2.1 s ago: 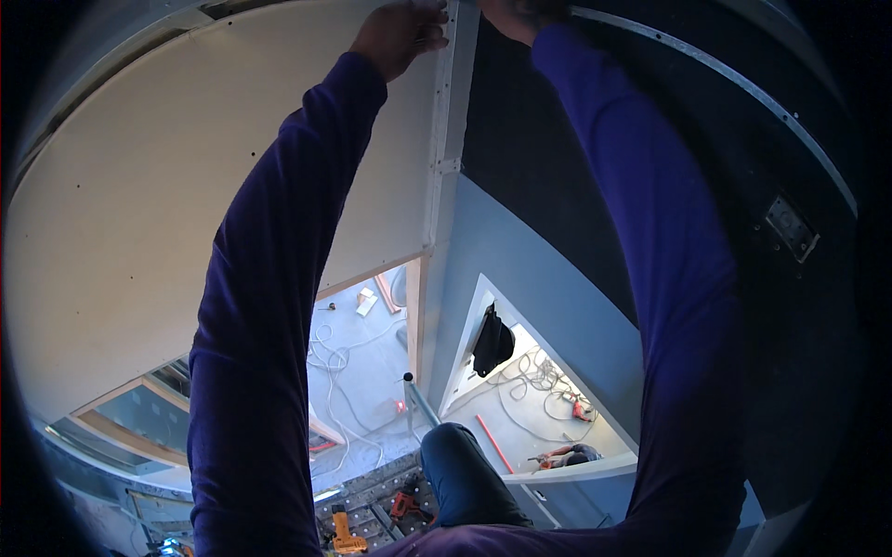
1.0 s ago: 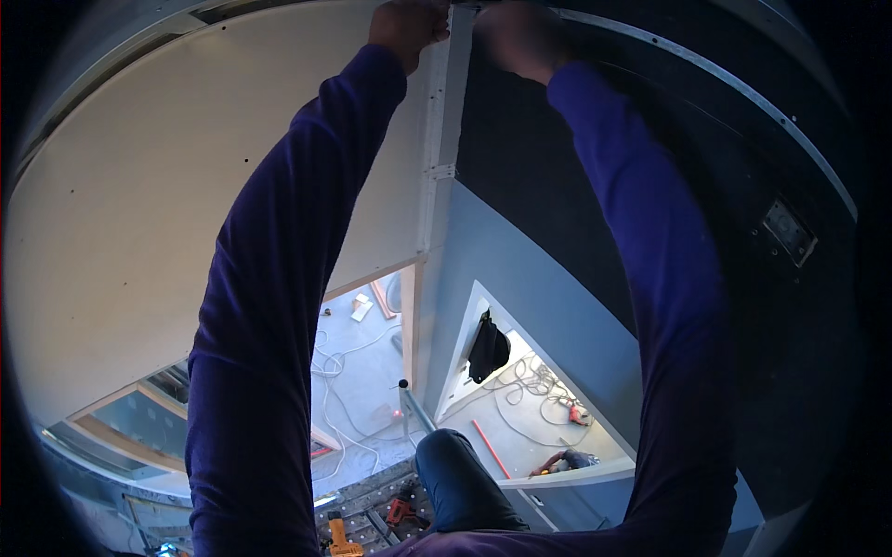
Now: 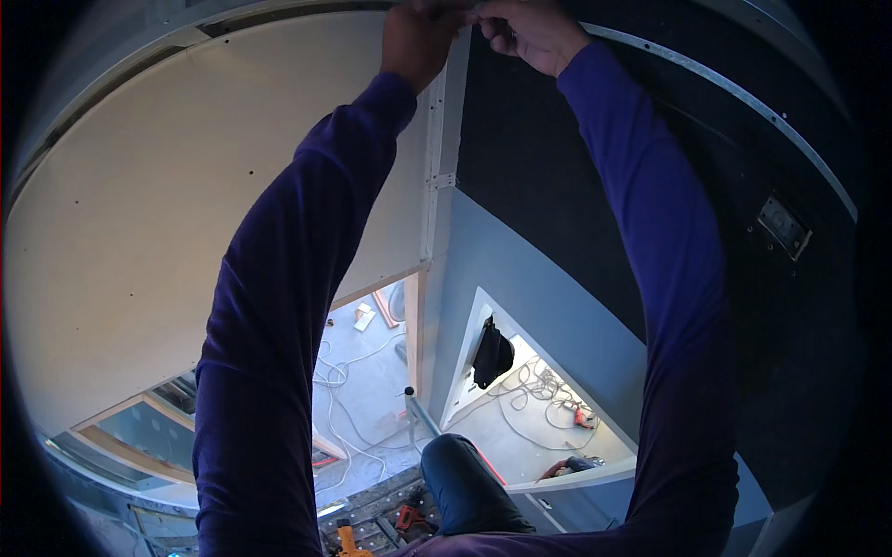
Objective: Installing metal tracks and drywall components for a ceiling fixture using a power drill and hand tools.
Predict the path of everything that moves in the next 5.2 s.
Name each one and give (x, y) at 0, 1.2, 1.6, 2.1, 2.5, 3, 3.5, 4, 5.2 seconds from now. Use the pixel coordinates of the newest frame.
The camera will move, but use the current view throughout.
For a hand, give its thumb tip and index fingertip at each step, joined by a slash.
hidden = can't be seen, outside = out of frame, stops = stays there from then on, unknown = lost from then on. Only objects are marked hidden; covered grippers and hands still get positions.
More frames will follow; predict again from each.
thin white string: (471, 17) (477, 122) (486, 124) (482, 128) (479, 129) (474, 132) (477, 106) (496, 98) (466, 57)
left hand: (465, 15)/(462, 8) (459, 48)/(462, 33) (423, 62)/(432, 63) (359, 138)/(370, 137) (388, 139)/(395, 142) (397, 145)/(402, 152) (469, 123)/(464, 102) (516, 146)/(510, 140) (481, 129)/(474, 105)
right hand: (479, 9)/(476, 15) (474, 30)/(473, 44) (465, 4)/(474, 6) (465, 4)/(480, 6) (463, 3)/(477, 4) (464, 3)/(475, 5) (459, 0)/(473, 3) outside outside

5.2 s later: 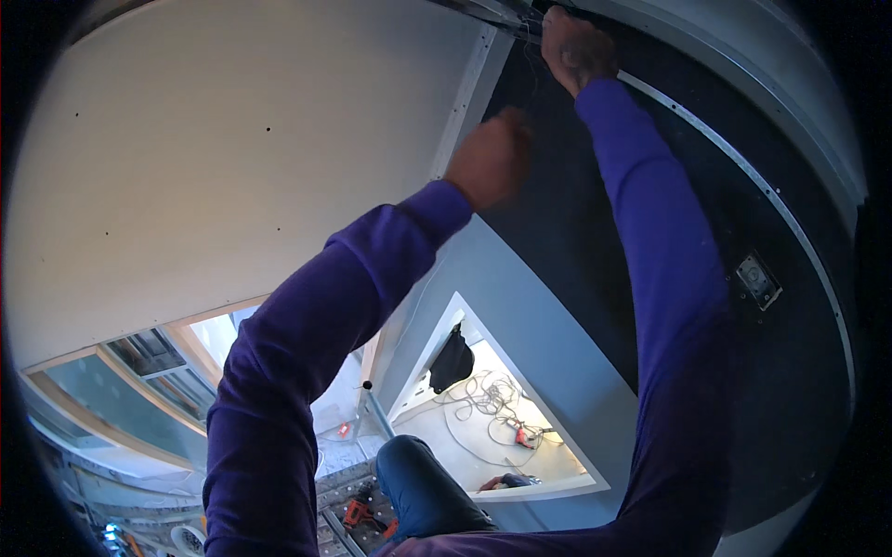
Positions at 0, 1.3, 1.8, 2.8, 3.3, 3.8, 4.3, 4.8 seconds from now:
thin white string: (534, 77) (529, 36) hidden hidden hidden hidden (525, 39) (517, 37)
left hand: (534, 144)/(530, 122) (513, 46)/(518, 40) (525, 25)/(533, 22) outside outside (503, 25)/(497, 20) (503, 34)/(513, 37) (517, 26)/(522, 30)
right hand: (557, 25)/(563, 31) (548, 24)/(556, 28) (539, 66)/(545, 54) (536, 32)/(531, 37) (521, 46)/(531, 25) (533, 26)/(529, 32) (534, 28)/(526, 30) (534, 27)/(526, 25)

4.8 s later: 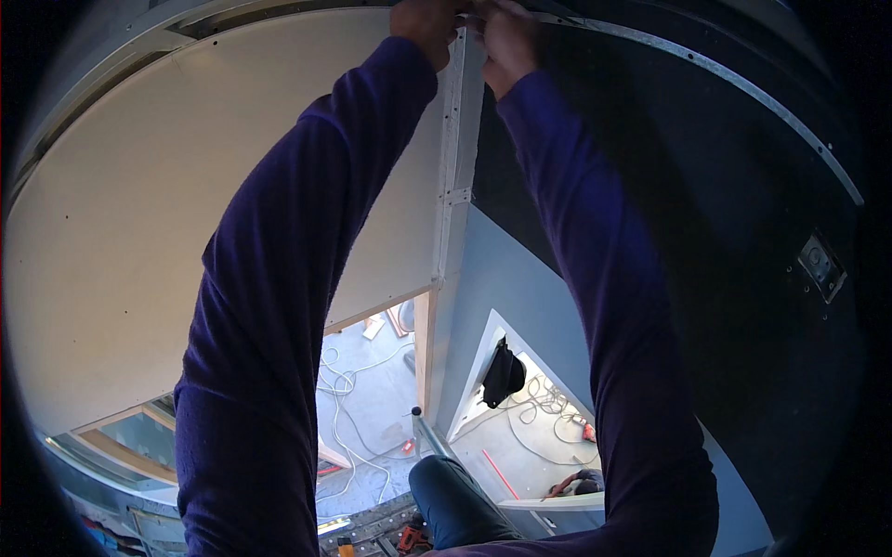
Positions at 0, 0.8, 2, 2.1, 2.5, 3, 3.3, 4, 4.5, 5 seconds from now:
thin white string: (467, 17) (458, 16) (495, 38) (483, 39) (738, 350) (698, 303) (700, 296) (699, 300) hidden hidden
left hand: (462, 3)/(471, 7) (461, 4)/(467, 6) (466, 31)/(471, 21) (458, 12)/(464, 2) (469, 9)/(483, 8) outside/(483, 4) (439, 3)/outside (472, 16)/(474, 21) (525, 314)/(531, 307) outside
right hand: outside outside (485, 32)/(474, 36) (487, 44)/(473, 48) (691, 211)/(681, 195) (716, 241)/(714, 219) (717, 238)/(713, 215) (718, 240)/(715, 219) (741, 237)/(731, 219) (703, 261)/(696, 230)

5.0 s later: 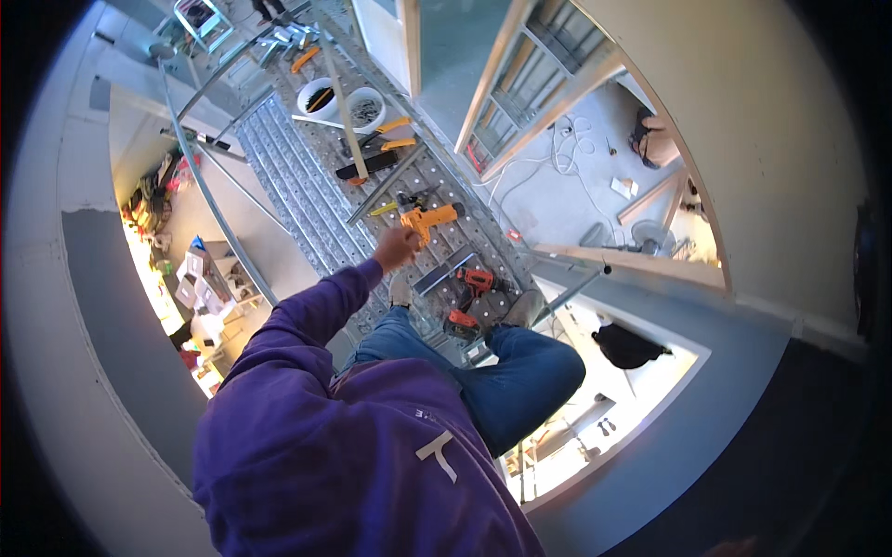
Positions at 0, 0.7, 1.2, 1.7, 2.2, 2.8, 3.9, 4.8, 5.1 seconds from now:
thin white string: hidden hidden hidden hidden (650, 419) (678, 486) hidden hidden hidden
left hand: (418, 239)/(417, 244) (340, 99)/(341, 102) (369, 113)/(371, 111) (364, 104)/(362, 102) (629, 397)/(645, 392) (743, 474)/(744, 461) unknown
right hand: (752, 539)/(763, 533) (628, 491)/(631, 494) (590, 480)/(611, 471) (629, 437)/(621, 433) (653, 440)/(652, 430) (651, 512)/(651, 493) unknown

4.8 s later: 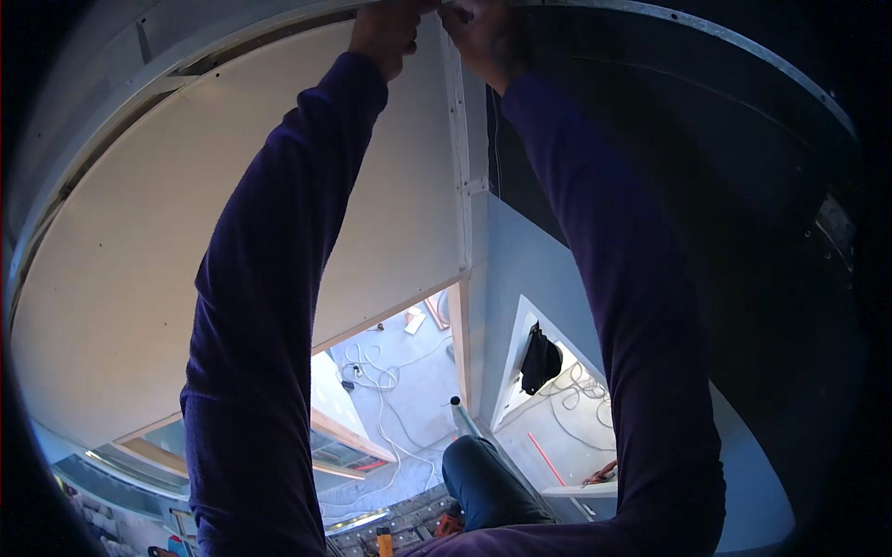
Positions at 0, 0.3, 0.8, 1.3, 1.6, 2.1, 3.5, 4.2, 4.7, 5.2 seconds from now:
thin white string: (449, 11) (439, 10) (439, 10) (437, 9) (436, 10) (585, 64) (591, 65) (599, 78) (645, 90) (642, 86)
left hand: (431, 4)/(424, 11) (432, 1)/(424, 8) (423, 25)/(431, 1) outside/(431, 7) (430, 6)/(434, 8) (376, 51)/(378, 53) (375, 37)/(391, 32) (381, 6)/(381, 9) outside outside
right hand: (443, 8)/(454, 17) (448, 1)/(452, 5) (445, 4)/(452, 19) (447, 4)/(451, 20) (446, 3)/(447, 16) (449, 2)/(453, 13) outside/(448, 8) outside outside outside

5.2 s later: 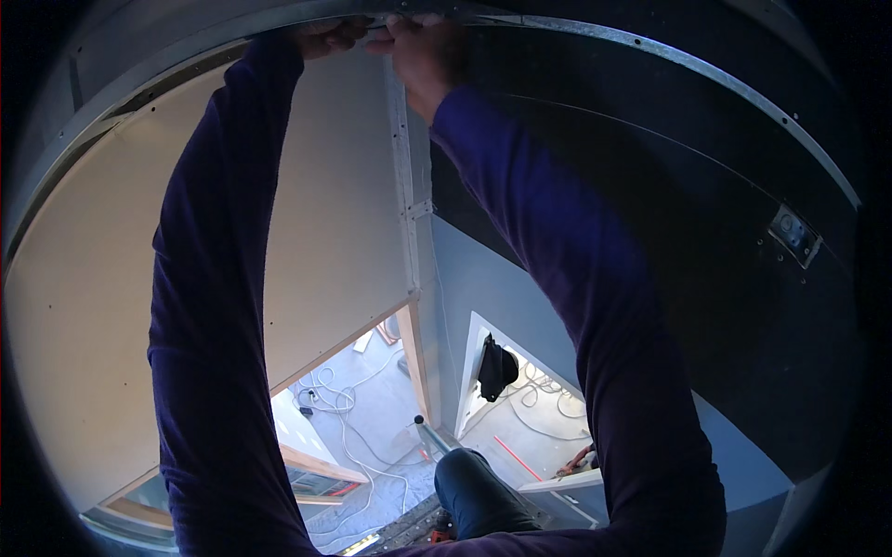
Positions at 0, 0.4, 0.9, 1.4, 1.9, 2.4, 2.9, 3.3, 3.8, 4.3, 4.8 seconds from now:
thin white string: (599, 114) (602, 113) (592, 91) (602, 84) (596, 90) (610, 99) (617, 98) (612, 94) (618, 96) (623, 96) (611, 103)
left hand: (353, 6)/(363, 7) (373, 0)/(376, 8) outside/(365, 5) outside/(364, 4) (347, 22)/(358, 14) outside outside outside outside outside (366, 13)/(378, 9)
right hand: (394, 20)/(389, 20) (395, 46)/(408, 57) (400, 32)/(414, 40) (390, 26)/(401, 33) stops

